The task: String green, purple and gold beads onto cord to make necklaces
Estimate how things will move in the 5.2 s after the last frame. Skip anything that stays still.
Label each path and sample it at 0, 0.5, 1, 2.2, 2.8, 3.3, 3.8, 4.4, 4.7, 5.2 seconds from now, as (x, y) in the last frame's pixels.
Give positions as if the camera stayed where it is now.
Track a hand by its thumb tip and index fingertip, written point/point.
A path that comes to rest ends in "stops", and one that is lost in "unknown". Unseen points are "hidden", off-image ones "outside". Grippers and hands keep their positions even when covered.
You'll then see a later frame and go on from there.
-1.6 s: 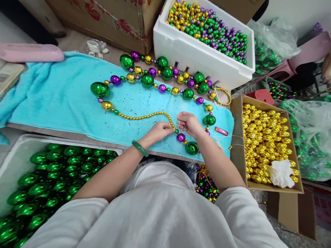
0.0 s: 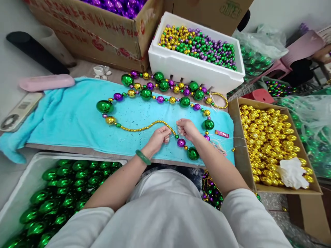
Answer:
left hand: (173, 129)/(169, 134) (174, 135)/(172, 135) (174, 138)/(170, 139) (172, 134)/(171, 137) (170, 135)/(170, 137) (167, 132)/(167, 136) (167, 132)/(167, 134) (170, 127)/(169, 119) (169, 126)/(169, 119) (169, 126)/(167, 115)
right hand: (173, 122)/(181, 123) (172, 121)/(178, 123) (161, 151)/(160, 151) (172, 141)/(170, 138) (179, 122)/(181, 125) (171, 124)/(175, 124) (170, 123)/(175, 124) (176, 126)/(176, 121) (175, 128)/(174, 129) (173, 129)/(171, 132)

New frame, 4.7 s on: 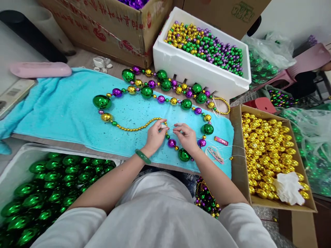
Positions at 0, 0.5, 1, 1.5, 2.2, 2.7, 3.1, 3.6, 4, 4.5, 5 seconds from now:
left hand: (168, 128)/(168, 121) (167, 128)/(167, 117) (167, 130)/(166, 118) (166, 130)/(165, 118) (166, 131)/(169, 121) (168, 131)/(170, 132) (156, 135)/(157, 139) (158, 129)/(157, 132) (166, 124)/(164, 126) (166, 124)/(163, 126) (169, 128)/(164, 131)
right hand: (174, 131)/(173, 132) (171, 132)/(169, 135) (171, 128)/(171, 128) (169, 131)/(168, 133) (172, 131)/(169, 133) (170, 132)/(170, 132) (184, 132)/(183, 133) (183, 127)/(184, 128) (174, 125)/(177, 126) (173, 126)/(176, 127) (174, 127)/(178, 127)

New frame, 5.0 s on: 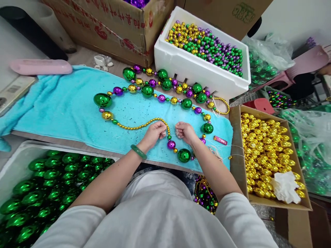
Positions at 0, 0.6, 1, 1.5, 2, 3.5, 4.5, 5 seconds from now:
left hand: (170, 126)/(165, 129) (170, 127)/(168, 122) (172, 128)/(171, 127) (170, 130)/(172, 123) (171, 131)/(176, 126) (161, 128)/(161, 132) (164, 119)/(164, 120) (168, 123)/(164, 126)
right hand: (175, 126)/(179, 126) (177, 127)/(176, 127) (173, 131)/(172, 133) (174, 128)/(173, 126) (174, 132)/(174, 134) (180, 128)/(178, 127) (188, 121)/(190, 126) (180, 124)/(184, 127)

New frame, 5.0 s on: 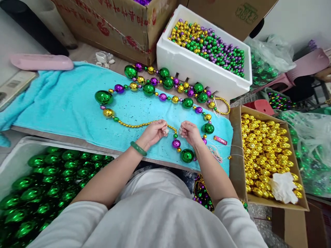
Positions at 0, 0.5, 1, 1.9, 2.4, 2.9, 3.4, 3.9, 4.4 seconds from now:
green, purple and gold bead necklace: (163, 97) (171, 98) (190, 106) (185, 105) (181, 103) (179, 101) stops
small scissors with pale handles: (215, 154) (215, 154) (220, 156) (230, 159) (207, 164) (196, 161) stops
left hand: (169, 122)/(165, 125) (176, 119)/(177, 117) (189, 141)/(185, 143) (188, 138)/(183, 137) (193, 137)/(187, 138) (193, 139)/(187, 140) (192, 142)/(185, 142) stops
right hand: (181, 123)/(185, 126) (175, 126)/(176, 129) (228, 131)/(222, 133) (237, 155)/(235, 155) (205, 150)/(201, 145) (191, 147)/(188, 143) (190, 149)/(186, 144) stops

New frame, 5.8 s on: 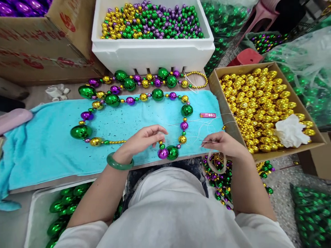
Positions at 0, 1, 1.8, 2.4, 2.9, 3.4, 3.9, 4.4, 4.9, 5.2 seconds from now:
green, purple and gold bead necklace: (130, 101) (131, 99) (126, 99) (125, 99) (126, 99) (126, 99) (127, 99) (126, 101) (123, 103) (123, 105)
small scissors with pale handles: (216, 156) (206, 129) stops
pink lighter: (208, 115) (213, 102) (170, 122) (165, 126) (165, 126) (165, 126) (199, 106) (201, 116) stops
left hand: (166, 136)/(168, 135) (160, 132)/(159, 123) (159, 131)/(156, 123) (160, 130)/(156, 122) (160, 130)/(157, 122) (160, 132)/(157, 122) (159, 130)/(156, 122) (157, 131)/(155, 123) (146, 133)/(144, 130) (148, 135)/(148, 121)
right hand: (200, 145)/(202, 144) (208, 107)/(208, 101) (170, 117)/(167, 130) (163, 121)/(165, 130) (163, 121)/(168, 131) (163, 121)/(167, 131) (193, 105)/(194, 107) (156, 140)/(157, 133) (163, 128)/(159, 126) (159, 130)/(156, 125)

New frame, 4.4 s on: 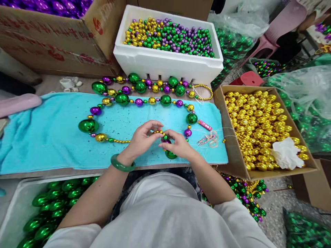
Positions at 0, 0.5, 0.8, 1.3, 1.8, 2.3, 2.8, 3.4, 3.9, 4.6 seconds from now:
pink lighter: (205, 125) (205, 125) (205, 125) (205, 125) (202, 124) (186, 120) (168, 130) (170, 128) (172, 128) (165, 131)
left hand: (163, 134)/(162, 127) (152, 136)/(150, 132) (155, 138)/(156, 124) (160, 136)/(161, 134) (154, 134)/(157, 132) (157, 132)/(157, 129) (156, 130)/(156, 129) stops
right hand: (160, 144)/(162, 137) (169, 133)/(166, 131) (165, 134)/(163, 129) (164, 142)/(164, 138) (202, 126)/(204, 123) (187, 122)/(182, 125) (170, 121)/(167, 136) (171, 123)/(165, 131) (174, 120)/(170, 137) (163, 124)/(166, 137)

